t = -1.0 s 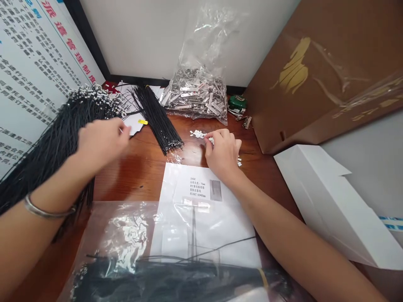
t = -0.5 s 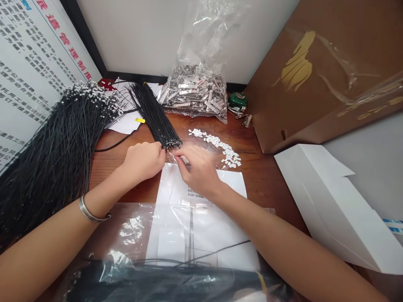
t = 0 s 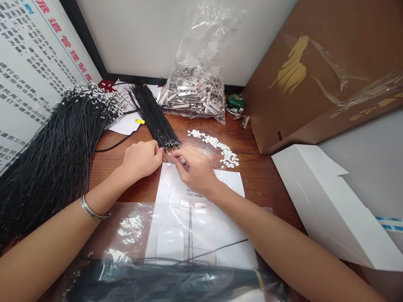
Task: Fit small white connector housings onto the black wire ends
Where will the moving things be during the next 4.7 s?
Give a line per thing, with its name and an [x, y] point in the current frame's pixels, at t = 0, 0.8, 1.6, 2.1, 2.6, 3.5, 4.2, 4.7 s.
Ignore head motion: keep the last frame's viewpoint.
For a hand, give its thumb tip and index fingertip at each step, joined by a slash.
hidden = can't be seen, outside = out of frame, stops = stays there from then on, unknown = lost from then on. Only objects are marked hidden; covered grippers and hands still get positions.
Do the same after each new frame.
thin black wire: hidden hidden [165, 158] [167, 179] [149, 217] [148, 223] [137, 224] [128, 225]
left hand: [161, 148]/[156, 156] [170, 164]/[167, 174] [171, 166]/[156, 169] [157, 144]/[159, 152] [165, 165]/[156, 177] [163, 151]/[168, 156] [174, 159]/[168, 172] [171, 156]/[173, 164]
right hand: [175, 158]/[171, 159] [175, 161]/[167, 150] [177, 159]/[169, 160] [170, 176]/[161, 181] [172, 165]/[162, 157] [169, 170]/[164, 170] [177, 155]/[173, 150] [175, 159]/[169, 156]

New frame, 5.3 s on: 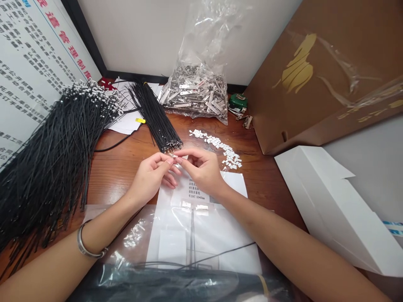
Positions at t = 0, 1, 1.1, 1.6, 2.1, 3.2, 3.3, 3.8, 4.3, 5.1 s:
thin black wire: [131, 223] [132, 222] [132, 223] [133, 223] [133, 223] [132, 223] [132, 223] [131, 223] [131, 222] [136, 216]

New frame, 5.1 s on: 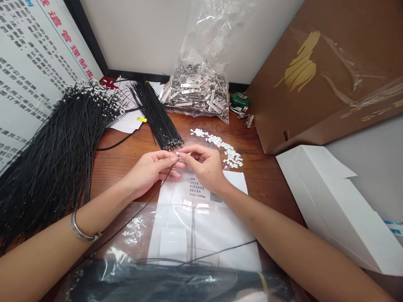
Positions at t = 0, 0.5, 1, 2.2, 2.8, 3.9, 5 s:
thin black wire: [137, 213] [133, 212] [146, 237] [145, 229] [144, 222] [144, 225] [144, 226]
left hand: [180, 158]/[180, 161] [175, 156]/[172, 161] [168, 166]/[171, 169] [175, 157]/[171, 161] [177, 161]/[175, 163] stops

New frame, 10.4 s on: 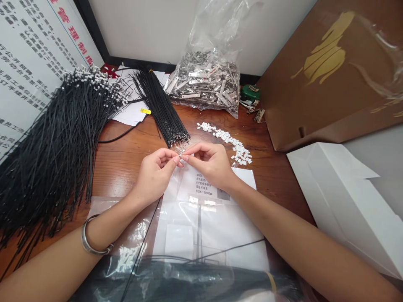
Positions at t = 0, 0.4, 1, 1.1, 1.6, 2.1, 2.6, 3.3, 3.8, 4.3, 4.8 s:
thin black wire: [149, 226] [149, 226] [150, 226] [152, 226] [153, 226] [144, 225] [59, 163] hidden hidden hidden hidden
small white connector housing: hidden hidden hidden hidden hidden hidden [200, 126] [201, 133] [197, 136] [194, 137] [193, 138]
left hand: [182, 157]/[181, 161] [181, 154]/[181, 159] [181, 157]/[180, 161] [182, 156]/[181, 160] [182, 156]/[181, 160] [177, 154]/[179, 158] [97, 111]/[103, 107] [109, 122]/[100, 132] [138, 116]/[130, 119] [158, 135]/[155, 138] [142, 234]/[131, 246]
right hand: [182, 156]/[182, 158] [182, 156]/[181, 154] [184, 156]/[179, 158] [185, 154]/[180, 157] [184, 155]/[180, 158] [214, 131]/[211, 122] [202, 136]/[197, 126] [205, 134]/[201, 138] [200, 138]/[196, 141] [198, 139]/[193, 143] [198, 139]/[193, 144]

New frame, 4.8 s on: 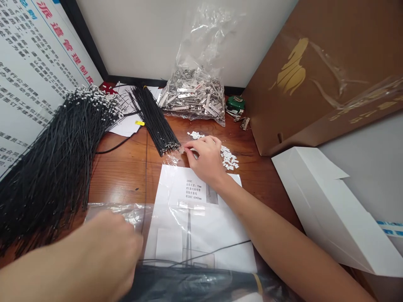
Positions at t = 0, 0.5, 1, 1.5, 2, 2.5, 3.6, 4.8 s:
thin black wire: [145, 189] [143, 222] [142, 219] [132, 222] [143, 228] [138, 224] [138, 226] [131, 230]
small white connector housing: [183, 147] [182, 147] [182, 147] [173, 152] [171, 155] stops
left hand: [134, 239]/[123, 251] [156, 181]/[142, 193] [155, 152]/[148, 157] [151, 160]/[140, 167] [160, 157]/[158, 167] [173, 156]/[174, 162] [174, 159]/[172, 161] [174, 161]/[172, 161]
right hand: [188, 148]/[184, 152] [188, 148]/[183, 151] [186, 149]/[182, 152] [178, 153]/[174, 155] [172, 158]/[171, 158] [176, 156]/[174, 155] [174, 157]/[173, 157] [173, 159]/[172, 155]

